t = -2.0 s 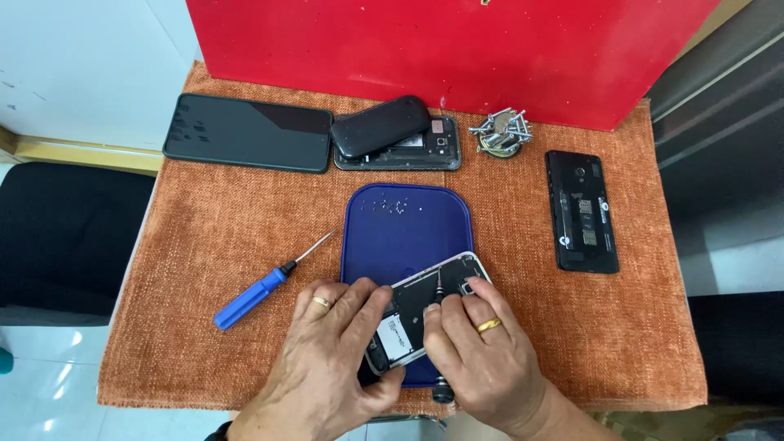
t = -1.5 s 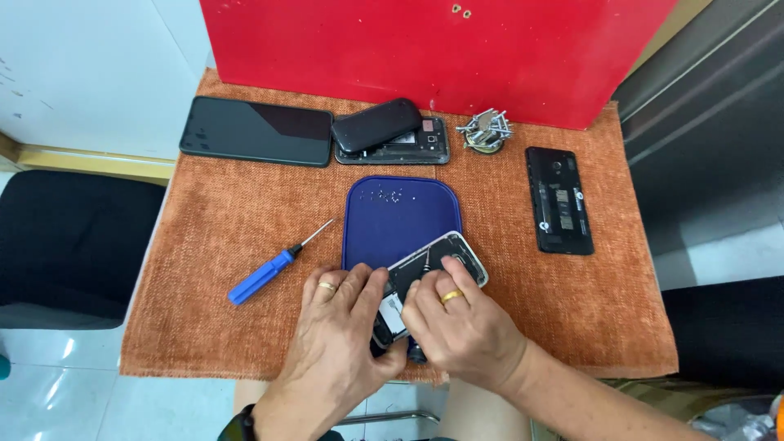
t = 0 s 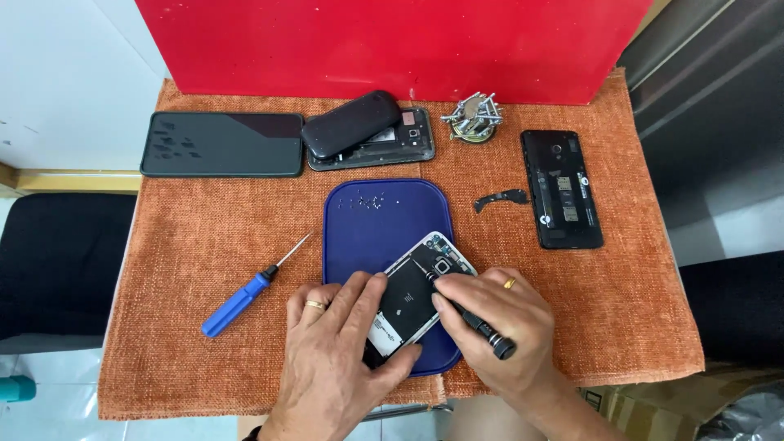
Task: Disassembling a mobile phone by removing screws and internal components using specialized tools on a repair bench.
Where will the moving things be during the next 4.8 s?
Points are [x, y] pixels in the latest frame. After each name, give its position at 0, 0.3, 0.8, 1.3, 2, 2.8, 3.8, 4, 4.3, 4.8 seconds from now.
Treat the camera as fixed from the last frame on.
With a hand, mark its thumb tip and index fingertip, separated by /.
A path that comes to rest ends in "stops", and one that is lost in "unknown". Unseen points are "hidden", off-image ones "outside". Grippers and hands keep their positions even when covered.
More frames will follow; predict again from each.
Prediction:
opened white-framed smartphone: [412, 299] [410, 299] [409, 297] [412, 294] [410, 296] [405, 297] [402, 300] [395, 305] [390, 306] [398, 309]
black precision screwdriver: [466, 314] [458, 315] [470, 301] [428, 316] [418, 320] [427, 315] [523, 280] [485, 272] [481, 261] [470, 268]
black inner cover plate with camera cutout: [413, 292] [413, 292] [413, 292] [413, 292] [413, 292] [416, 278] [417, 284] [415, 290] [409, 290] [407, 307]
left hand: [418, 344]/[380, 278] [416, 344]/[378, 279] [415, 342]/[378, 277] [411, 334]/[375, 274] [405, 330]/[371, 277] [404, 270]/[418, 239] [407, 281]/[423, 249] [407, 282]/[421, 257] [415, 276]/[427, 262] [399, 359]/[375, 271]
right hand: [435, 296]/[436, 282] [429, 292]/[428, 283] [437, 290]/[437, 273] [409, 304]/[411, 290] [419, 311]/[406, 296] [428, 313]/[416, 298] [496, 268]/[494, 243] [438, 282]/[457, 262] [435, 289]/[452, 262] [448, 291]/[448, 280]

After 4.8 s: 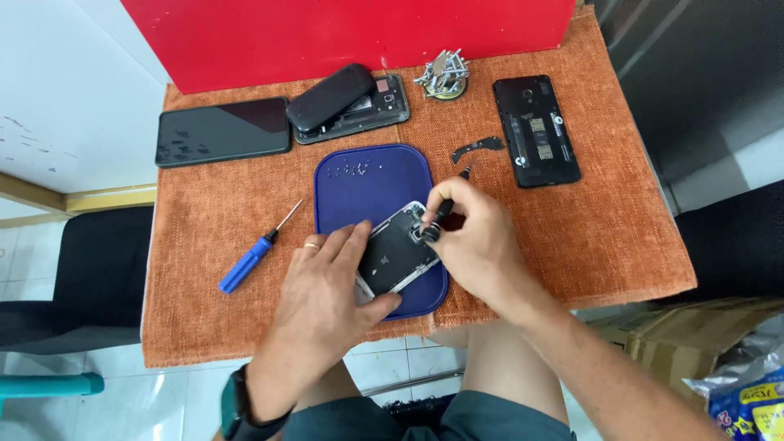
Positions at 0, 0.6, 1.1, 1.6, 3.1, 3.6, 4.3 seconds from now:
black precision screwdriver: [446, 208] [436, 205] [485, 191] [484, 203] hidden hidden hidden
left hand: [395, 302]/[363, 224] [399, 296]/[358, 220] [410, 294]/[367, 231] [396, 291]/[361, 246] [392, 292]/[353, 244] [396, 293]/[350, 241] [390, 297]/[350, 247]
right hand: [430, 234]/[426, 221] [441, 224]/[423, 215] [454, 193]/[457, 158] [448, 216]/[462, 171] [428, 236]/[436, 254] [428, 230]/[380, 214] [417, 228]/[374, 188]

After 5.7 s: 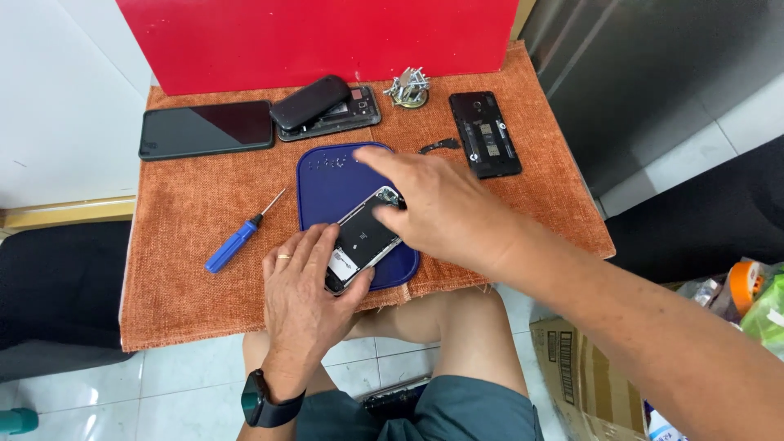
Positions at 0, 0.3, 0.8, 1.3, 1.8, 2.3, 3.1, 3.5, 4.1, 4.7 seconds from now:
opened white-framed smartphone: [365, 238] [366, 239] [358, 240] [357, 242] [370, 240] [365, 258] [366, 242] [361, 243] [362, 247] [370, 250]
black precision screwdriver: hidden hidden hidden hidden hidden [406, 194] [419, 186] [414, 186] [461, 179] [447, 241]
black inner cover plate with camera cutout: [366, 232] [366, 232] [366, 232] [366, 232] [366, 232] [366, 232] [379, 227] [374, 228] [380, 230] [387, 235]
left hand: [368, 269]/[335, 229] [370, 269]/[337, 228] [365, 280]/[315, 215] [366, 279]/[325, 221] [398, 231]/[403, 211] [398, 228]/[384, 229] [399, 213]/[411, 216] [384, 215]/[412, 209] [384, 248]/[414, 205] [407, 252]/[422, 204]
right hand: [377, 209]/[356, 151] [386, 210]/[365, 145] [407, 206]/[353, 153] [376, 195]/[398, 176] [391, 200]/[359, 165] [402, 195]/[389, 174] [422, 199]/[388, 157] [422, 192]/[381, 151] [445, 180]/[425, 143] [419, 215]/[425, 226]

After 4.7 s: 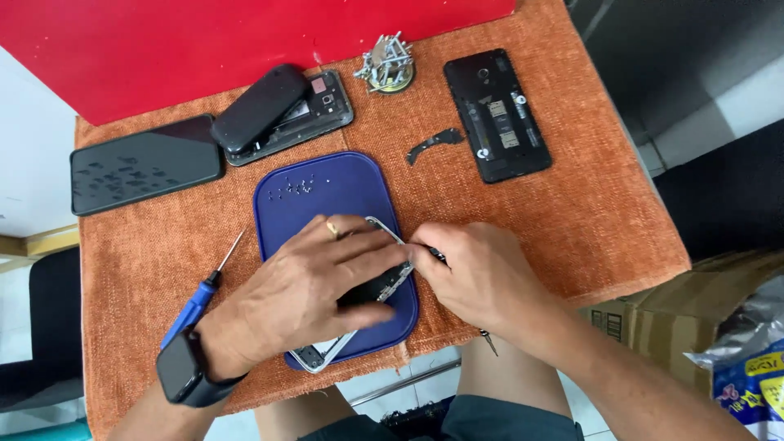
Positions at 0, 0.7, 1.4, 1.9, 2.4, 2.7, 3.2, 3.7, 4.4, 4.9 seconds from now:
opened white-framed smartphone: [355, 298] [347, 306] [336, 303] stops
black precision screwdriver: [451, 277] [447, 269] [429, 215] [401, 171] [406, 178] [405, 187] [394, 180] [380, 200] hidden hidden
black inner cover plate with camera cutout: [369, 289] [342, 254] [349, 177] [355, 176] [351, 182] [347, 181] [351, 175] [340, 164] [341, 166] [341, 171]
left hand: [394, 317]/[407, 250] [381, 254]/[384, 214] [273, 122]/[306, 143] [297, 157]/[311, 142] [288, 164]/[303, 145] [292, 157]/[306, 140] [307, 160]/[307, 131] [303, 162]/[293, 145] [299, 163]/[299, 145] [294, 158]/[302, 152]
right hand: [412, 248]/[422, 257] [406, 249]/[418, 256] [366, 185]/[360, 198] [354, 175]/[336, 175] [362, 183]/[342, 183] [356, 184]/[344, 195] [349, 175]/[366, 207] [339, 173]/[347, 195] [349, 185]/[322, 163] [353, 190]/[311, 174]

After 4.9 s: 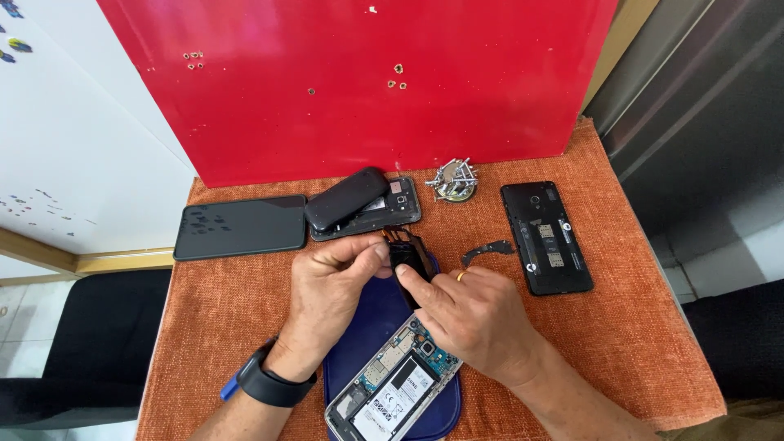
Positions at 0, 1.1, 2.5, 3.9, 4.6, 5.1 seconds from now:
black precision screwdriver: hidden [505, 302] [485, 313] [479, 314] [490, 313] [487, 318]
black inner cover plate with camera cutout: [410, 261] [451, 224] [428, 234] [436, 285] [435, 300] [429, 304]
left hand: [382, 248]/[388, 244] [358, 254]/[368, 243] [386, 245]/[391, 234] [409, 270]/[418, 255] [408, 285]/[424, 268] [405, 281]/[421, 268]
right hand: [429, 284]/[402, 267] [469, 240]/[466, 259] [438, 259]/[431, 273] [436, 268]/[434, 264] [439, 264]/[426, 256] [429, 269]/[421, 263]

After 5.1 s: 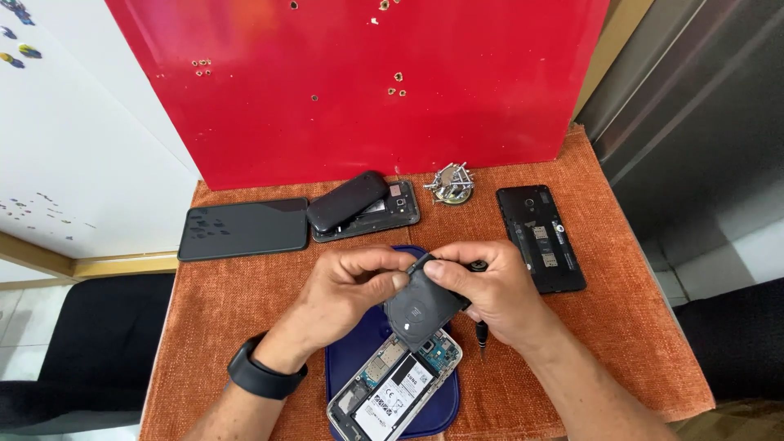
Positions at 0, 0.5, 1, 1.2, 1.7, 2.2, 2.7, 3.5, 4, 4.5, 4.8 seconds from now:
black precision screwdriver: [480, 315] [483, 313] [475, 275] [464, 280] [454, 304] [478, 273] [496, 249] hidden hidden [569, 390] [569, 390]
black inner cover plate with camera cutout: [425, 304] [428, 304] [419, 302] [413, 300] [411, 303] [409, 252] [447, 258] [496, 299] stops
left hand: [401, 280]/[417, 267] [400, 292]/[422, 262] [401, 271]/[418, 257] [407, 276]/[406, 257] [392, 276]/[402, 271] [392, 262]/[403, 261] [300, 270]/[316, 277] outside outside [214, 423]/[155, 355] [213, 393]/[168, 319]
right hand: [425, 268]/[417, 263] [429, 273]/[425, 256] [420, 275]/[417, 256] [418, 276]/[408, 271] [420, 278]/[418, 272] [420, 271]/[399, 260] [459, 239]/[458, 225] [516, 240]/[519, 219] [461, 345]/[430, 331] outside outside

